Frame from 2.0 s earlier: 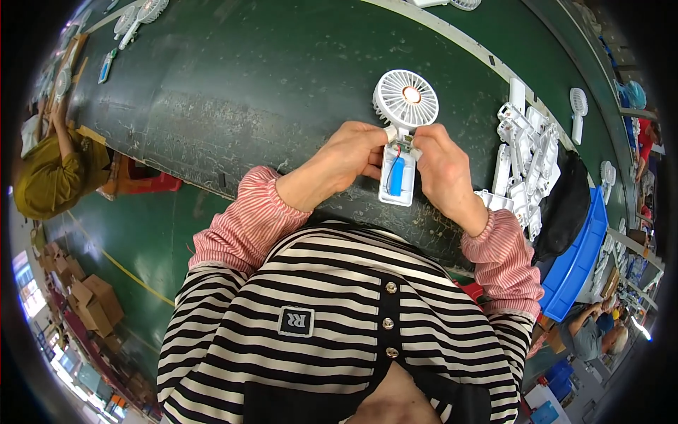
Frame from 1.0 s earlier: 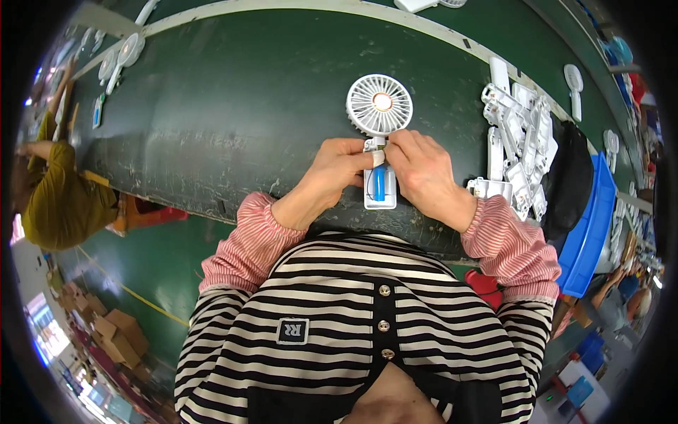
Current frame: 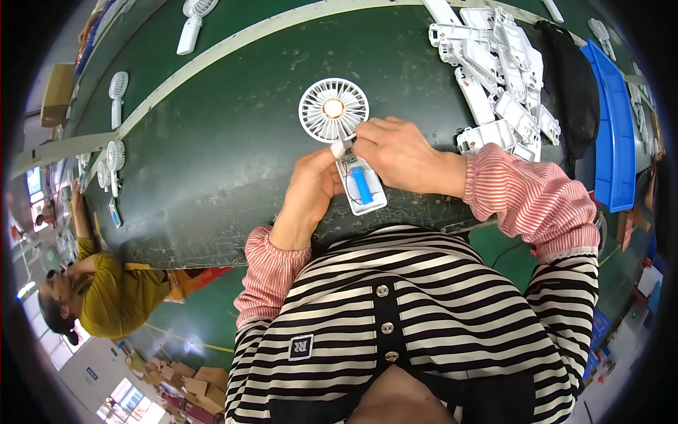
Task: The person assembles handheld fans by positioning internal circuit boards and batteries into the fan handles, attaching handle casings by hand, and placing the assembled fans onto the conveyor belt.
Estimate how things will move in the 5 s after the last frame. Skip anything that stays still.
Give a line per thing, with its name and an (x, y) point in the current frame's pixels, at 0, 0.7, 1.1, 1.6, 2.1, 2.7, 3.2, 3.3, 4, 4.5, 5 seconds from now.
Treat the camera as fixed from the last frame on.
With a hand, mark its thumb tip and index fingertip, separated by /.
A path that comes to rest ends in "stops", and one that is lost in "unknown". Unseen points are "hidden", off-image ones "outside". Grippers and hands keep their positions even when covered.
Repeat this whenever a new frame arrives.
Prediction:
white handheld fan with blue battery: (344, 145) (320, 131) (322, 136) (318, 132) (326, 136) (324, 141) (328, 140) (328, 140) (335, 137) stops
white handle cover: hidden hidden hidden hidden hidden hidden (464, 35) (465, 35) (398, 270) (384, 176) (357, 165)
left hand: (342, 149)/(353, 148) (332, 138)/(332, 126) (333, 142)/(325, 118) (328, 139)/(330, 128) (333, 145)/(337, 137) (327, 145)/(336, 139) (329, 145)/(341, 141) (330, 145)/(341, 140) (337, 142)/(348, 138) (338, 137)/(354, 139) (320, 131)/(349, 130)
right hand: (368, 162)/(368, 154) (342, 168)/(357, 116) (342, 157)/(348, 121) (362, 150)/(366, 97) (371, 172)/(347, 153) (434, 57)/(425, 25) (462, 33)/(452, 28) (466, 34)/(459, 30) (425, 262)/(397, 256) (407, 210)/(388, 167) (372, 184)/(359, 144)

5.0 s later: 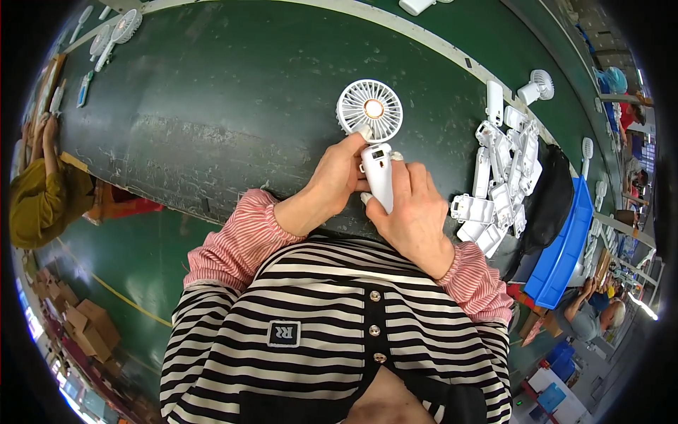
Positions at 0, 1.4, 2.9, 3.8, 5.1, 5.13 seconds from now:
white handheld fan with blue battery: (375, 146) (375, 143) (389, 139) (487, 13) (581, 60) (581, 60)
white handle cover: (379, 178) (380, 175) (396, 175) (475, 35) (572, 65) (572, 65)
left hand: (362, 130)/(383, 144) (379, 144)/(385, 151) (392, 163)/(397, 138) (390, 41)/(385, 26) (374, 29)/(378, 13) (374, 29)/(378, 13)
right hand: (380, 200)/(395, 162) (376, 191)/(393, 160) (378, 180)/(379, 161) (378, 103)/(372, 96) (365, 98)/(367, 91) (365, 98)/(367, 93)

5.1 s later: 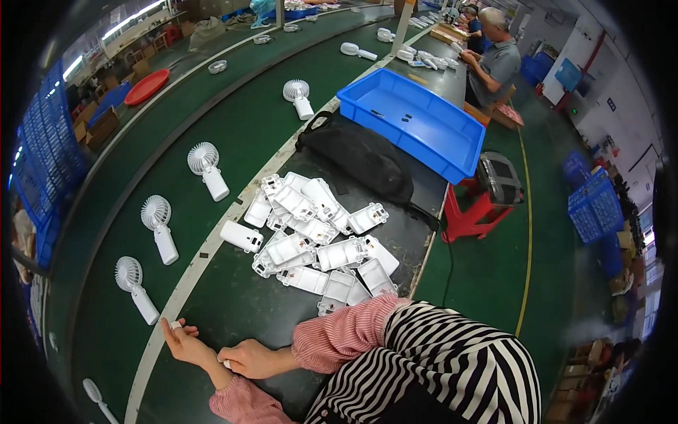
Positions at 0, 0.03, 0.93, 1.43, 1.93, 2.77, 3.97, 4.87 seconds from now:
left hand: (177, 327)/(164, 316) (177, 327)/(164, 316) (178, 329)/(167, 316) (178, 329)/(167, 316) (170, 347)/(157, 324) (290, 399)/(289, 418) outside unknown

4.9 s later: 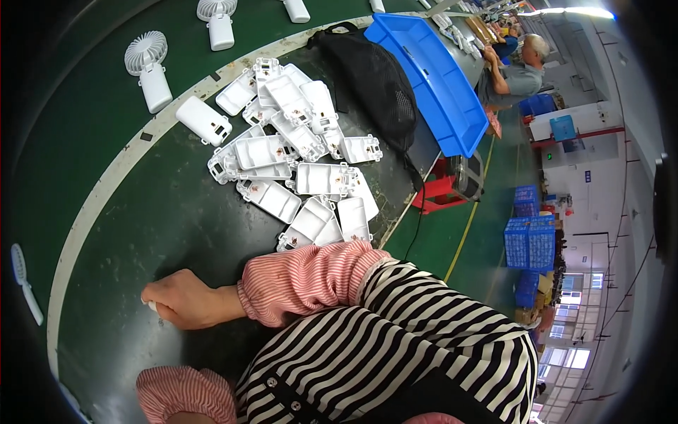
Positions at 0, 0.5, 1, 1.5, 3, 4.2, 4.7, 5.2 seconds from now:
white fan head with wired circuit board: hidden hidden hidden hidden hidden (188, 276) (166, 230) (177, 246)
white handle shell with blue battery: hidden hidden hidden hidden hidden (175, 334) (157, 323) (202, 339)
right hand: (161, 301)/(151, 299) (158, 305)/(151, 303) (155, 302)/(147, 296) (165, 280)/(159, 277) (172, 286)/(161, 284) (196, 280)/(175, 232) (175, 233)/(170, 187) (166, 227)/(157, 228)

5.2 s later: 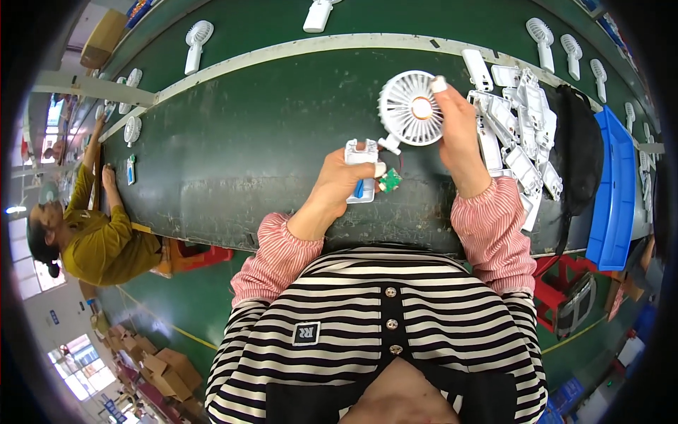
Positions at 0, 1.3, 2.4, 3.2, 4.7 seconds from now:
white fan head with wired circuit board: (415, 108) (378, 117) (389, 120) (370, 119) (368, 123)
white handle shell with blue battery: (360, 172) (362, 184) (372, 186) (383, 182) (380, 188)
left hand: (380, 166)/(378, 151) (362, 141)/(374, 150) (369, 148)/(387, 151) (366, 144)/(384, 148) (369, 151)/(382, 157)
right hand: (432, 88)/(420, 85) (379, 169)/(372, 154) (392, 175)/(388, 162) (399, 162)/(394, 154) (392, 175)/(388, 162)

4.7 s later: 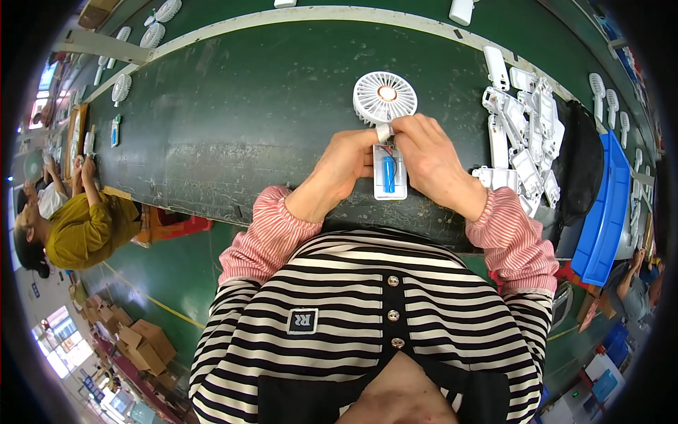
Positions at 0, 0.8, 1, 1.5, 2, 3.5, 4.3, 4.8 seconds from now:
white fan head with wired circuit board: (385, 100) (386, 104) (386, 103) (373, 99) (355, 82) (369, 97) (373, 99) (376, 105)
white handle shell with blue battery: (389, 169) (388, 172) (388, 172) (383, 169) (378, 144) (380, 165) (390, 166) (397, 175)
white handle cover: hidden hidden hidden hidden hidden hidden (473, 120) (404, 141)
left hand: (381, 129)/(392, 137) (387, 150)/(392, 150) (386, 148)/(390, 150) (380, 139)/(387, 141) (369, 122)/(378, 118) (377, 140)/(383, 136) (381, 139)/(389, 138) (389, 145)/(396, 144)
right hand: (403, 157)/(400, 143) (403, 156)/(404, 155) (402, 156)/(404, 154) (400, 154)/(396, 141) (381, 196)/(373, 154) (452, 150)/(447, 127) (486, 119)/(498, 87) (408, 167)/(420, 132)

